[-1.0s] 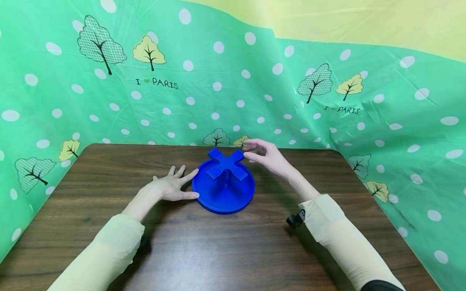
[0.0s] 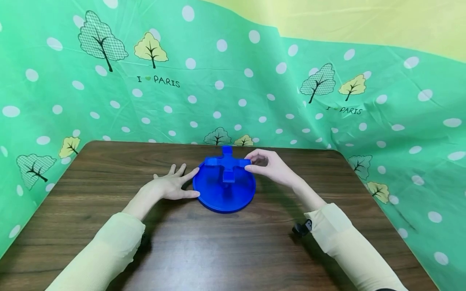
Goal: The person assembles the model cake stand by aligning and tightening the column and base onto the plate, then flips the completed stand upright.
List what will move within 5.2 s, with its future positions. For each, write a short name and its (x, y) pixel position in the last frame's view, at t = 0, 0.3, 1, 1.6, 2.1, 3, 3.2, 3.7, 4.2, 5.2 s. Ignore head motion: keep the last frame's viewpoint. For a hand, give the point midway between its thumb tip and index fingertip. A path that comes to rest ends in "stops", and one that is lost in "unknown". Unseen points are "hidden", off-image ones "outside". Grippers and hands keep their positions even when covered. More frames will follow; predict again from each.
right hand: (252, 165) (251, 170) (247, 173) (255, 171) (260, 172) (257, 177) (257, 179) (259, 183) (261, 183) (262, 175)

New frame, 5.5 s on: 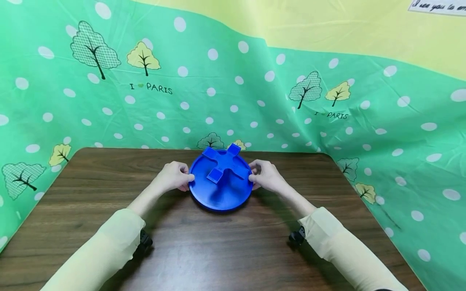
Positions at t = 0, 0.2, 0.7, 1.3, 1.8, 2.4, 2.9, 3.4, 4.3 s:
blue cross-shaped base with column: (225, 162) (226, 161) (225, 159) (225, 168) (225, 175) (224, 185) (223, 189) (222, 192) (222, 194)
round blue cake stand plate: (221, 182) (221, 179) (221, 173) (221, 163) (223, 156) (224, 153) (224, 154) (224, 159) (224, 168)
left hand: (196, 180) (196, 177) (197, 169) (199, 158) (198, 154) (199, 154) (197, 155) (198, 157) (199, 168)
right hand: (255, 174) (254, 171) (255, 167) (257, 160) (260, 158) (261, 158) (262, 159) (263, 160) (263, 168)

